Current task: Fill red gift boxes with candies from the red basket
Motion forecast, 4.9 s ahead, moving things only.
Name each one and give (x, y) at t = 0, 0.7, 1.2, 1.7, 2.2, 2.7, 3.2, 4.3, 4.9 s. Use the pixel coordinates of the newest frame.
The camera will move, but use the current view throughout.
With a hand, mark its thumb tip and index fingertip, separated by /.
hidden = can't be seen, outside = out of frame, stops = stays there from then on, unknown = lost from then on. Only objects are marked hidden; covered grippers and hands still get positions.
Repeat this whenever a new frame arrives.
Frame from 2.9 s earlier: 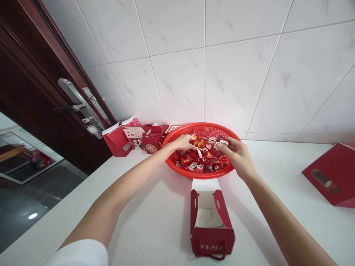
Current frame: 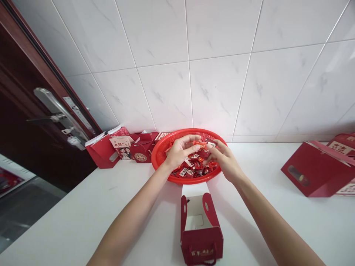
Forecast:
left hand: (202, 146)/(201, 140) (201, 154)/(201, 148) (183, 178)/(183, 173) (189, 159)/(190, 155) (180, 157)/(186, 150) (186, 158)/(184, 157) (177, 178)/(177, 169) (177, 172)/(176, 166) (178, 168)/(176, 165)
right hand: (206, 143)/(205, 144) (200, 149)/(204, 144) (204, 145)/(207, 139) (202, 149)/(206, 141) stops

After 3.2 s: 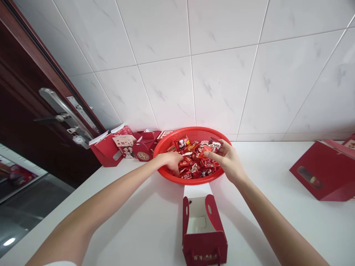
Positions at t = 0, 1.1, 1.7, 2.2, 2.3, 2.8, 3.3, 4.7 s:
handful of red wrapped candies: (212, 148) (211, 148) (213, 147) (227, 141) stops
left hand: (179, 177)/(180, 168) (180, 172)/(178, 166) (180, 168)/(178, 164) (187, 155)/(191, 157) (190, 154)/(194, 156) (192, 154)/(196, 151) (192, 161)/(196, 154) (196, 155)/(198, 145)
right hand: (203, 151)/(207, 143) (203, 151)/(207, 144) (205, 149)/(208, 142) (222, 138)/(223, 139) (222, 138)/(224, 139) (220, 138)/(222, 138) stops

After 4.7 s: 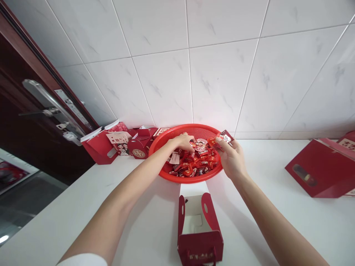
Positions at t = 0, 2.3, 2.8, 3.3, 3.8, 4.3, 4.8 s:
left hand: (192, 153)/(194, 142) (198, 145)/(198, 135) (198, 144)/(198, 141) unknown
right hand: (215, 136)/(218, 136) (216, 137)/(219, 136) (216, 136)/(218, 136) (215, 136)/(218, 137) (211, 140)/(212, 134) (209, 141)/(211, 136) (208, 141)/(210, 136)

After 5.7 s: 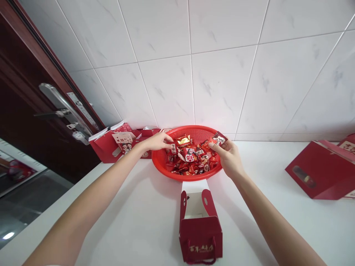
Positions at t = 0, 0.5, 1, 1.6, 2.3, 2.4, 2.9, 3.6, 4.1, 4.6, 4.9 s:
small red gift box with cord handles: (200, 222) (200, 222) (200, 222) (200, 222) (200, 222) (200, 222) (200, 222) (200, 222) (203, 228) (203, 235) (209, 234)
handful of red wrapped candies: (216, 141) (213, 143) (211, 143) (209, 145) (210, 143) (210, 143) (211, 139) (196, 151) (209, 164) (181, 213) (197, 226)
left hand: (174, 150)/(174, 151) (185, 145)/(183, 142) (200, 145)/(197, 143) (168, 158)/(175, 157) (175, 153)/(175, 150) (178, 152)/(177, 148) (182, 152)/(183, 138) (183, 160)/(182, 150) (197, 205)/(194, 199) (193, 253)/(191, 232) outside/(190, 241)
right hand: (209, 142)/(210, 137) (207, 145)/(208, 138) (207, 145)/(208, 136) (207, 145)/(207, 138) (207, 145)/(208, 137) (208, 144)/(208, 136) (211, 140)/(212, 134) (197, 155)/(198, 143) (211, 170)/(212, 154) (195, 221)/(187, 198) (205, 233)/(196, 220)

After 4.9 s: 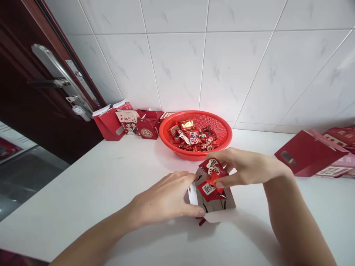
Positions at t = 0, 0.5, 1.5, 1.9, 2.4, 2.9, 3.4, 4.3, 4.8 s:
small red gift box with cord handles: (211, 196) (212, 200) (208, 195) (203, 185) (198, 180) (199, 180) (201, 184) (201, 188) (201, 193)
handful of red wrapped candies: (212, 180) (210, 191) (207, 190) (197, 177) (197, 177) (197, 177) hidden hidden hidden
left hand: (206, 210)/(200, 196) (201, 209)/(195, 196) (202, 203)/(199, 189) (194, 193)/(192, 181) (192, 182)/(190, 164) (196, 180)/(182, 173) (191, 181)/(191, 182) (195, 180)/(196, 185) (203, 189)/(201, 180)
right hand: (216, 187)/(207, 180) (216, 193)/(210, 192) (211, 181)/(205, 184) unknown

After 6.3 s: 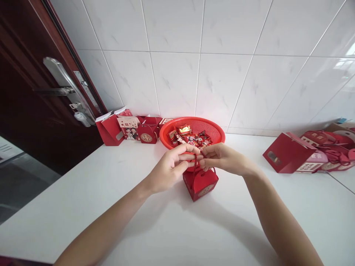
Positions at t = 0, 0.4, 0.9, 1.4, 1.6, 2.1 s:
small red gift box with cord handles: (200, 181) (198, 176) (210, 178) (250, 153) (263, 152) (267, 155)
left hand: (192, 163)/(201, 155) (193, 162)/(205, 154) (209, 178)/(205, 150) (208, 178)/(207, 155) (209, 183)/(210, 161) (208, 187)/(212, 169)
right hand: (198, 165)/(201, 167) (197, 162)/(200, 157) (212, 155)/(209, 152) (257, 132)/(260, 131) (268, 135)/(269, 134) (284, 141)/(281, 138)

